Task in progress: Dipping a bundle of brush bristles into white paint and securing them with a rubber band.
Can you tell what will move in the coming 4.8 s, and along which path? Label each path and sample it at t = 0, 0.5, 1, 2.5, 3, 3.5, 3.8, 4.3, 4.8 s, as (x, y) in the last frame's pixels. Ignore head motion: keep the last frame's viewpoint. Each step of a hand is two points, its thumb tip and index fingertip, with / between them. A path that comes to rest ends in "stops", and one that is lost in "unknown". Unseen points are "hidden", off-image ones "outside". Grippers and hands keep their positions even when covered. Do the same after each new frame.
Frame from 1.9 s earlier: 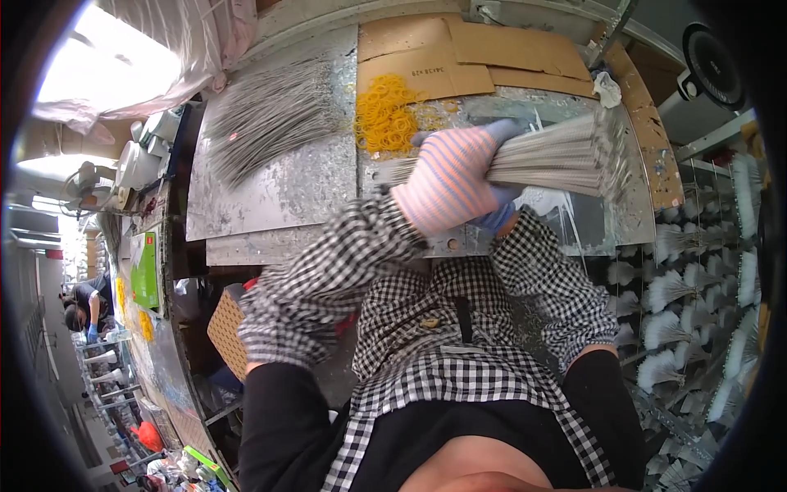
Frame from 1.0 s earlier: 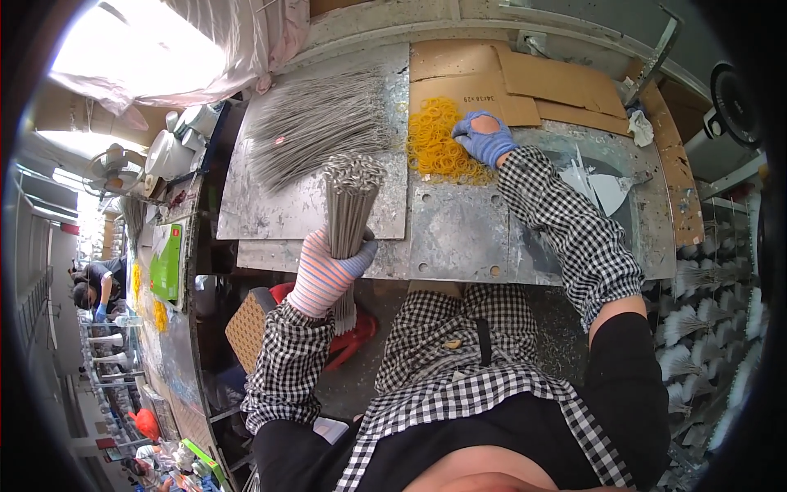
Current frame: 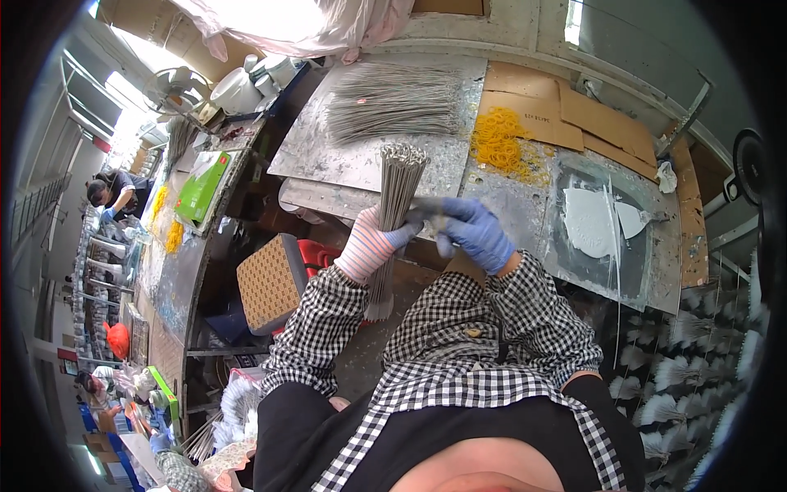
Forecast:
bundle of gray wire bristles: (391, 228) (411, 274) (396, 249) (333, 262) (366, 296) (383, 298) (384, 297) (370, 280) (388, 206)
yellow rubber band: (433, 212) (434, 243) (429, 197) hidden hidden hidden hidden hidden hidden
left hand: (420, 224)/(418, 220) (426, 284)/(423, 265) (412, 270)/(413, 245) (366, 261)/(368, 253) (360, 280)/(368, 278) (369, 292)/(384, 284) (364, 292)/(381, 283) (352, 277)/(365, 269) (393, 204)/(410, 199)
right hand: (438, 223)/(418, 207) (424, 233)/(425, 213) (434, 218)/(388, 185) (380, 260)/(378, 199) (471, 239)/(472, 234) (467, 242)/(468, 237) stops

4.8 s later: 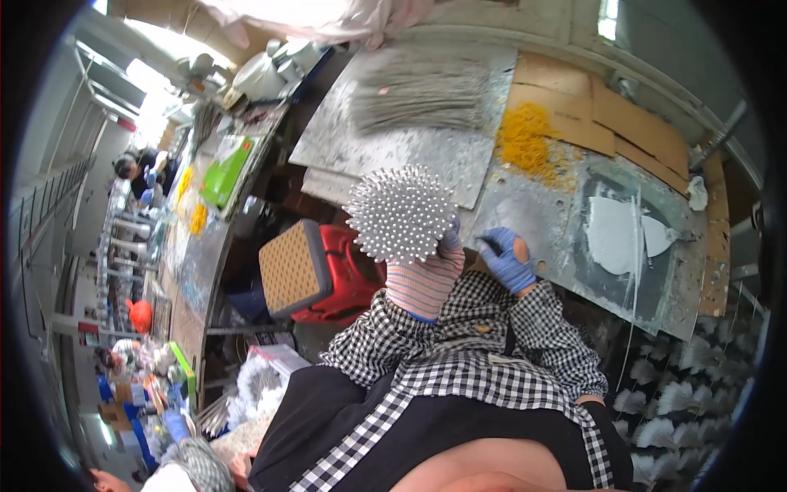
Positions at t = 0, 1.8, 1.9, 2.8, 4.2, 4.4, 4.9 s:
bundle of gray wire bristles: (406, 216) (424, 216) (425, 217) (473, 202) (647, 214) (647, 218) (645, 223)
yellow rubber band: hidden (396, 188) (397, 189) (464, 137) hidden hidden hidden
left hand: (410, 214)/(428, 210) (407, 191)/(439, 202) (408, 191)/(439, 202) (480, 198)/(484, 189) (713, 212)/(716, 171) (708, 217)/(711, 182) (699, 231)/(699, 209)
right hand: (480, 245)/(482, 238) (531, 241)/(528, 233) (532, 241)/(529, 234) (494, 237)/(498, 223) (605, 221)/(612, 210) (610, 220)/(615, 215) (611, 224)/(619, 217)

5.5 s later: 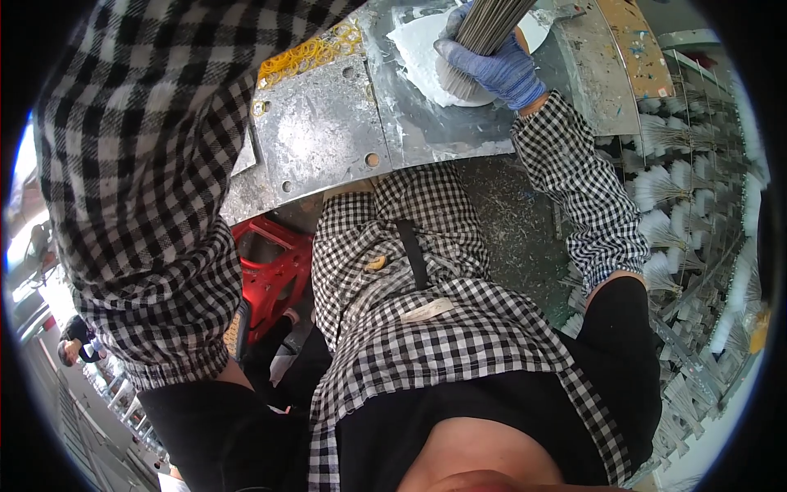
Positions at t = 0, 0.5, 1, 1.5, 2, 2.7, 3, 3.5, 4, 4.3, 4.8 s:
bundle of gray wire bristles: (498, 12) (497, 6) (404, 128) (245, 69) (236, 178) (309, 272) (291, 306) (230, 272) (260, 228) (256, 232) (256, 226)
yellow rubber band: hidden outside (413, 82) hidden hidden hidden hidden (147, 250) (191, 205) (191, 212) (180, 201)
right hand: (436, 49)/(447, 32) (439, 53)/(448, 28) (401, 62)/(393, 30) (298, 193)/(253, 202) (300, 242)/(271, 200) (301, 309)/(274, 287) (284, 322)/(245, 308) (245, 294)/(225, 320) (266, 251)/(288, 203) (262, 245)/(277, 215) (277, 237)/(279, 209)

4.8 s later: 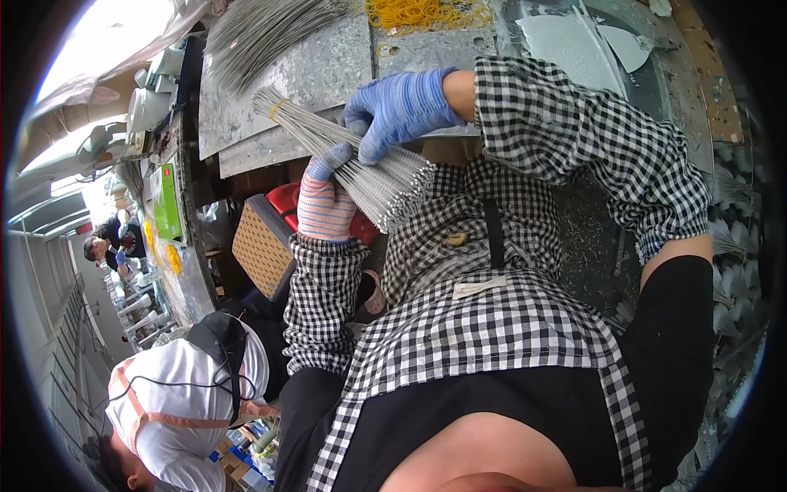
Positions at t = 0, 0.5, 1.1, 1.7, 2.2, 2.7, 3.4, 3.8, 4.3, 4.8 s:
bundle of gray wire bristles: (344, 151) (320, 138) (322, 77) (337, 10) outside outside outside outside outside outside
yellow rubber band: (275, 107) (243, 89) (217, 23) outside outside outside hidden hidden hidden hidden
left hand: (340, 148)/(353, 127) (338, 162)/(328, 108) (375, 113)/(340, 53) (390, 32)/outside (377, 19)/outside (385, 21)/outside (427, 23)/outside (403, 26)/outside (402, 21)/outside (417, 11)/outside
right hand: (364, 164)/(373, 141) (378, 156)/(356, 135) (417, 128)/(420, 108) (435, 61)/(434, 33) (474, 55)/(468, 37) (470, 59)/(454, 48) (475, 69)/(473, 47) (478, 54)/(485, 36) (479, 76)/(473, 47) (472, 81)/(474, 47)

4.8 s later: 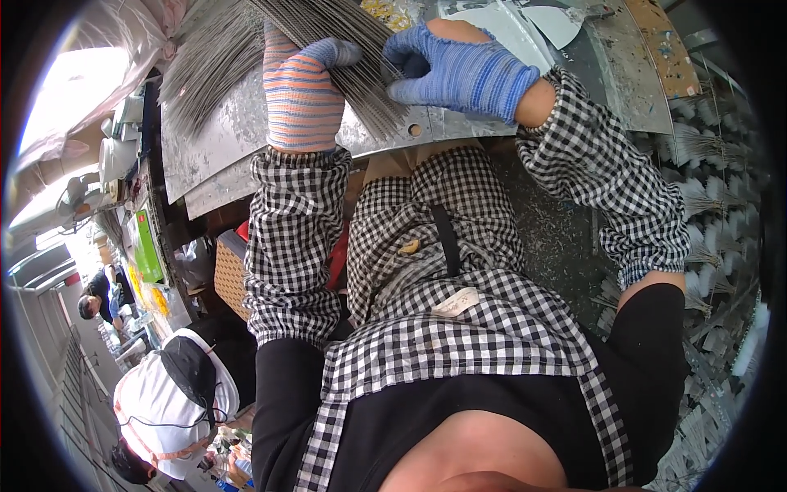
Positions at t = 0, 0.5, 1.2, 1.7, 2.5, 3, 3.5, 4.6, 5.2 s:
bundle of gray wire bristles: (314, 20) (309, 15) (321, 16) (427, 21) (609, 5) outside (572, 2) outside (244, 186)
yellow rubber band: hidden hidden hidden hidden hidden hidden (590, 2) outside hidden
left hand: (334, 37)/(330, 18) (318, 43)/(312, 10) (338, 32)/outside outside (499, 8)/outside (498, 2)/outside outside (503, 15)/outside (213, 199)/(224, 167)
right hand: (394, 94)/(395, 59) (382, 86)/(391, 55) (385, 89)/(390, 49) (462, 49)/(461, 32) (479, 51)/(483, 40) (478, 51)/(484, 38) (474, 52)/(486, 38) (483, 53)/(481, 44) (422, 114)/(424, 98)

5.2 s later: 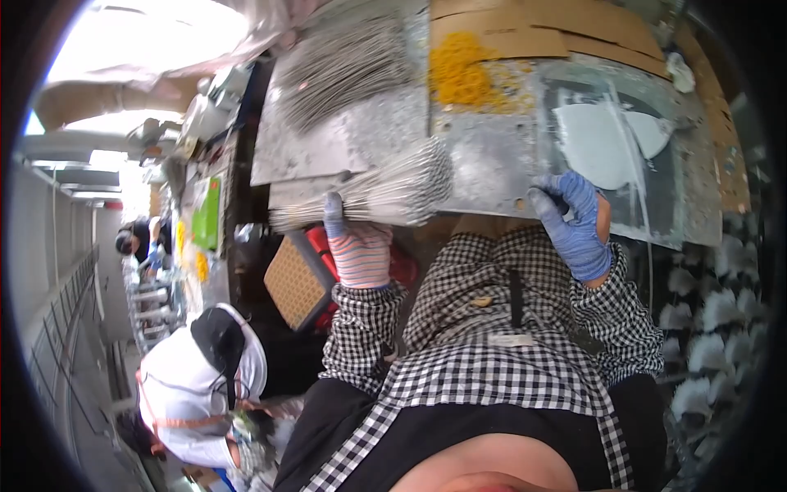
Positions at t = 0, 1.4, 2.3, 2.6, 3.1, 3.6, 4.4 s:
bundle of gray wire bristles: (363, 200) (335, 258) (337, 205) (335, 192) (362, 153) (383, 137) (436, 104)
yellow rubber band: hidden (287, 236) (261, 161) (256, 146) (270, 91) hidden hidden
left hand: (330, 201)/(347, 176) (336, 254)/(345, 235) (369, 231)/(344, 174) (375, 223)/(341, 163) (406, 190)/(369, 127) (421, 182)/(394, 104) (450, 128)/(427, 75)
right hand: (536, 195)/(541, 182) (373, 223)/(377, 200) (405, 241)/(389, 235) (414, 218)/(403, 213) (433, 202)/(431, 190) (457, 178)/(447, 164) (469, 167)/(473, 148)

